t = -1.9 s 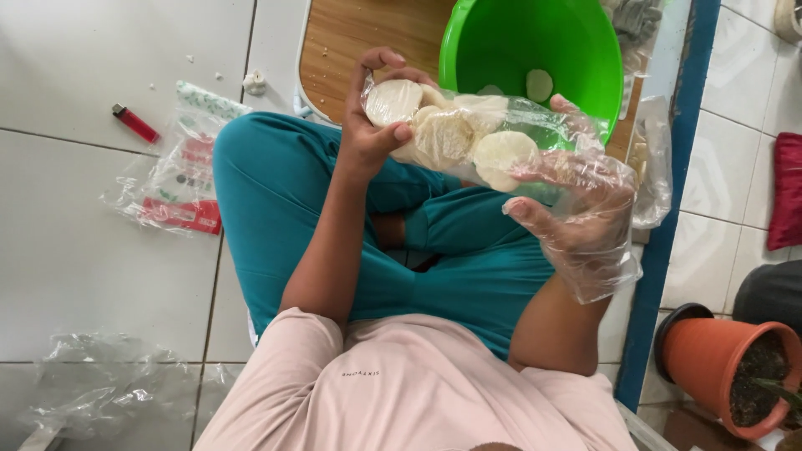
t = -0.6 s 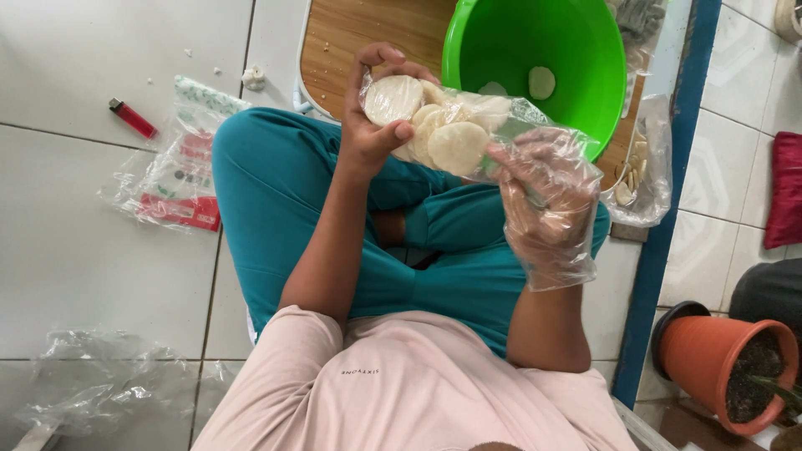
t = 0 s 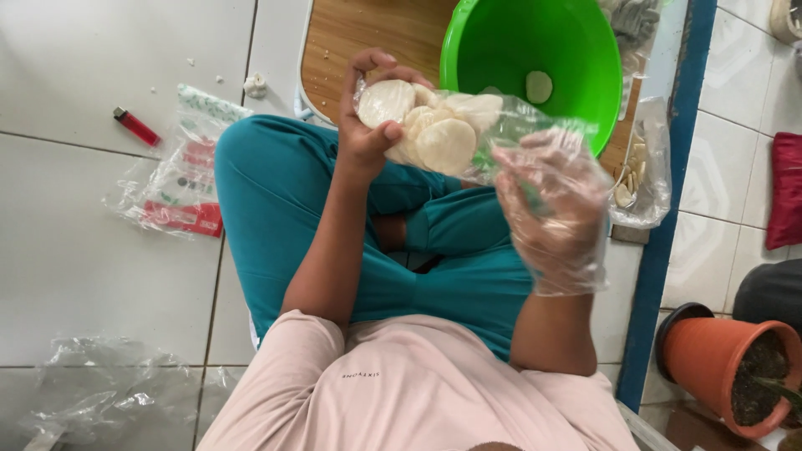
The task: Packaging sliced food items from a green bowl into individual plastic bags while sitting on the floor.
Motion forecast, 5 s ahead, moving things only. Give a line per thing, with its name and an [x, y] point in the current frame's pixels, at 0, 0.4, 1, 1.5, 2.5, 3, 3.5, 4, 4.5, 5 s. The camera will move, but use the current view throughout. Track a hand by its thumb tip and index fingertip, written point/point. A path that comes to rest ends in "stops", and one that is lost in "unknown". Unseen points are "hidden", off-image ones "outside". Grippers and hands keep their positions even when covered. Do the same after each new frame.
clear plastic bag of slices: [451, 128] [452, 91] [401, 42] [408, 41] [445, 30] outside outside outside outside outside
round white slice: [538, 86] [538, 86] [538, 86] [538, 86] [538, 86] [531, 115] [525, 144] [531, 127] [581, 84] [600, 65]
left hand: [404, 131]/[386, 63] [363, 93]/[369, 44] [320, 66]/[375, 43] [324, 55]/[388, 42] [426, 124]/[412, 53] [400, 87]/[368, 24] [394, 71]/[359, 15] [404, 65]/[365, 11] [368, 63]/[333, 4] [391, 87]/[360, 25]
right hand: [497, 176]/[497, 158] [608, 175]/[634, 180] [557, 115]/[588, 57] [585, 113]/[595, 1] [622, 129]/[639, 90] [523, 148]/[528, 93] [547, 139]/[534, 131] [583, 133]/[577, 121] [648, 114]/[656, 101] [674, 98]/[678, 89]

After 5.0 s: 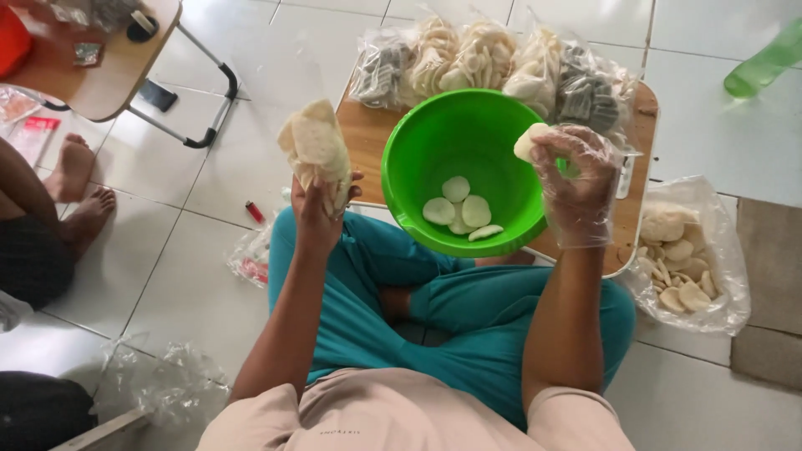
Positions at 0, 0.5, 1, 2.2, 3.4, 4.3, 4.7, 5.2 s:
clear plastic bag of slices: [311, 132] [294, 132] [298, 140] [311, 146] [315, 137] [319, 150] [344, 156] [362, 170]
round white slice: [533, 143] [577, 139] [591, 144] [590, 145] [549, 159] [438, 195] [429, 185] [421, 156]
left hand: [318, 178]/[316, 153] [308, 183]/[307, 155] [308, 186]/[306, 158] [317, 192]/[316, 162] [321, 170]/[326, 148] [314, 197]/[326, 166] [328, 204]/[340, 176] [330, 217]/[346, 179]
right hand: [527, 146]/[534, 139] [588, 138]/[581, 136] [610, 139]/[594, 143] [608, 137]/[594, 147] [566, 156]/[559, 155] [440, 208]/[451, 202] [424, 214]/[442, 194] [433, 175]/[436, 166]

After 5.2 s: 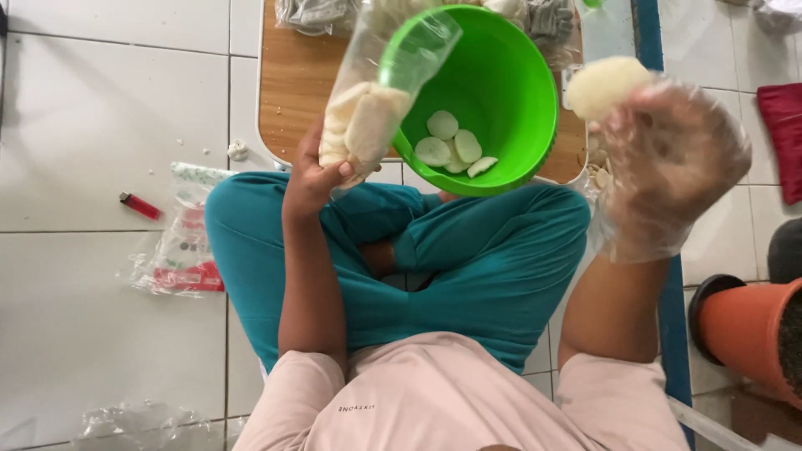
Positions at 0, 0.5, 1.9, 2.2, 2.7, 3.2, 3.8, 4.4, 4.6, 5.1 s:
clear plastic bag of slices: [382, 100] [419, 126] [401, 156] [397, 153] [402, 155] [411, 155] [391, 125] [299, 107] [289, 99] [304, 74]
round white slice: [605, 88] [517, 71] [398, 173] [408, 176] [406, 170] [404, 173] [386, 152] hidden hidden hidden
left hand: [349, 171]/[349, 113] [367, 192]/[379, 140] [365, 200]/[385, 153] [361, 199]/[385, 149] [364, 200]/[387, 149] [367, 200]/[390, 146] [372, 213]/[371, 132] [341, 165]/[323, 107] [356, 155]/[309, 102] [363, 116]/[297, 79]
right hand: [612, 112]/[635, 103] [534, 70]/[535, 47] [451, 155]/[432, 131] [440, 143]/[411, 137] [433, 188]/[395, 133] [441, 172]/[423, 135] [413, 115]/[398, 97] [526, 86]/[530, 41] [504, 119]/[503, 77] [514, 159]/[500, 107]

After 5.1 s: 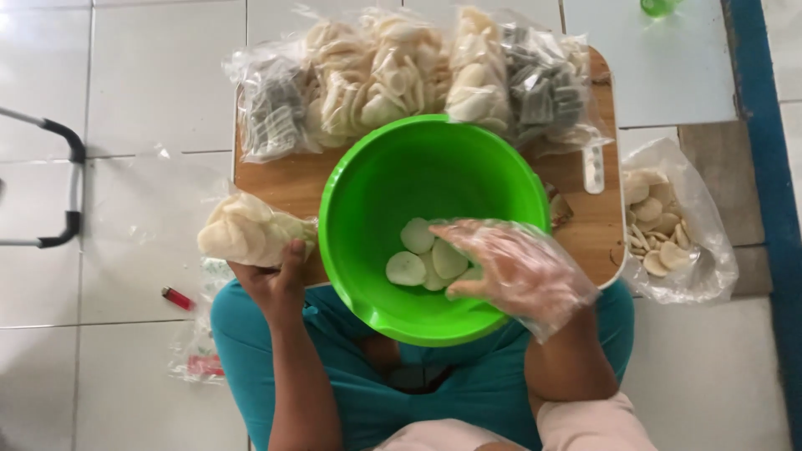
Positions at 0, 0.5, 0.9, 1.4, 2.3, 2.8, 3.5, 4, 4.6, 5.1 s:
clear plastic bag of slices: [238, 223] [243, 226] [245, 221] [238, 216] [214, 212] [214, 209] [218, 210] [222, 214] [240, 230] [228, 241]
round white slice: [449, 257] [433, 255] [446, 264] hidden hidden hidden [440, 239] [470, 209] [498, 215] [528, 192]
left hand: [304, 246]/[236, 226] [304, 245]/[237, 227] [303, 238]/[239, 218] [298, 235]/[235, 212] [263, 229]/[220, 210] [263, 227]/[223, 208] [273, 233]/[228, 212] [279, 255]/[232, 219] [289, 257]/[240, 226] [277, 264]/[238, 234]
right hand: [446, 299]/[437, 229] [443, 255]/[444, 251] [462, 261]/[457, 270] [443, 264]/[441, 249] [436, 254]/[438, 254] [459, 262]/[448, 246] [463, 273]/[453, 274] [461, 246]/[456, 232] [498, 255]/[497, 248] [535, 236]/[550, 224]

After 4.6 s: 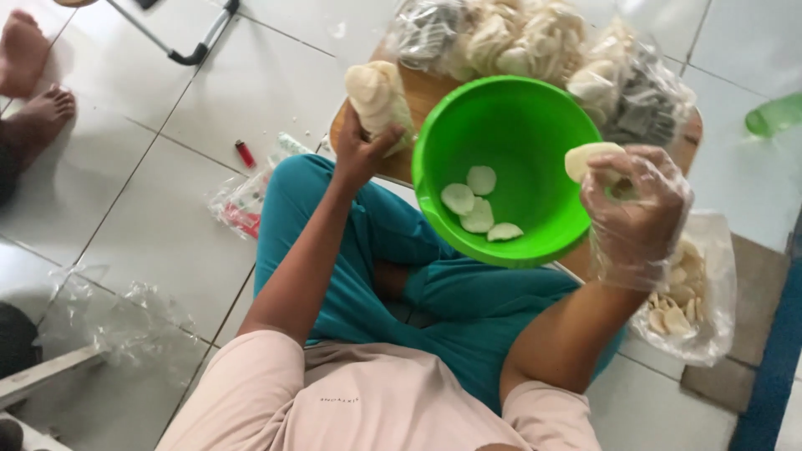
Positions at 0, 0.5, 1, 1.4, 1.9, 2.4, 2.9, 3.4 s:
round white slice: [593, 163] [639, 153] [637, 144] [637, 140] [621, 123] [660, 144] [611, 271] [530, 235]
left hand: [398, 132]/[374, 91] [389, 129]/[371, 94] [391, 114]/[370, 92] [396, 112]/[374, 94] [393, 117]/[371, 90] [396, 118]/[366, 86] [399, 120]/[370, 91] [396, 124]/[378, 95]
right hand: [588, 178]/[595, 164] [631, 167]/[652, 155] [624, 167]/[659, 141] [635, 160]/[660, 137] [615, 142]/[639, 121] [648, 144]/[672, 143] [571, 265]/[613, 267] [526, 257]/[530, 236]

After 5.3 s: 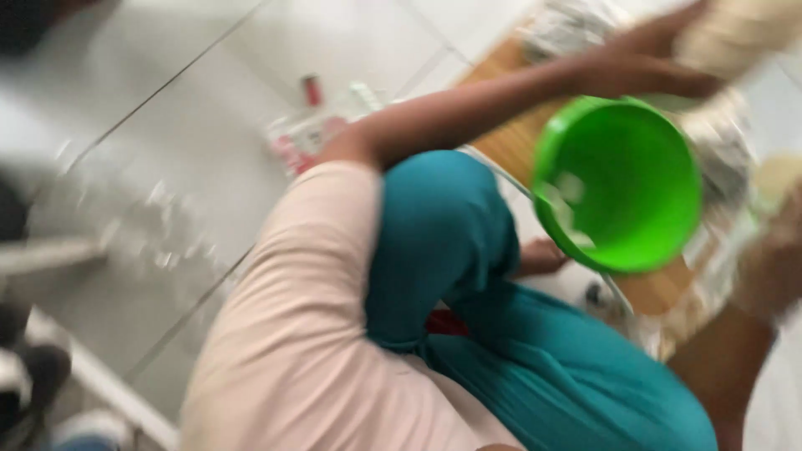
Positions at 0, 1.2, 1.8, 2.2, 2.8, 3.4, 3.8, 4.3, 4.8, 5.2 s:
clear plastic bag of slices: [739, 31] [697, 159] [695, 159] [698, 161] [688, 165] [699, 159] [697, 162] [689, 170] [698, 168] [663, 162]
round white slice: [777, 182] [774, 179] [747, 171] [720, 169] [690, 173] [703, 168] [686, 173] [669, 177] [657, 166] [654, 164]
left hand: [707, 89]/[736, 32] [600, 180]/[672, 157] [601, 181]/[669, 158] [607, 180]/[672, 157] [592, 179]/[659, 155] [601, 173]/[666, 151] [594, 175]/[661, 151] [598, 183]/[665, 163] [632, 177]/[642, 180] [627, 175]/[642, 177]
right hand: [778, 213]/[799, 187] [746, 209]/[782, 180] [734, 199]/[796, 169] [738, 188]/[768, 185] [720, 189]/[739, 183] [741, 200]/[747, 185] [744, 207]/[742, 190] [740, 223]/[729, 188] [765, 190]/[780, 159] outside

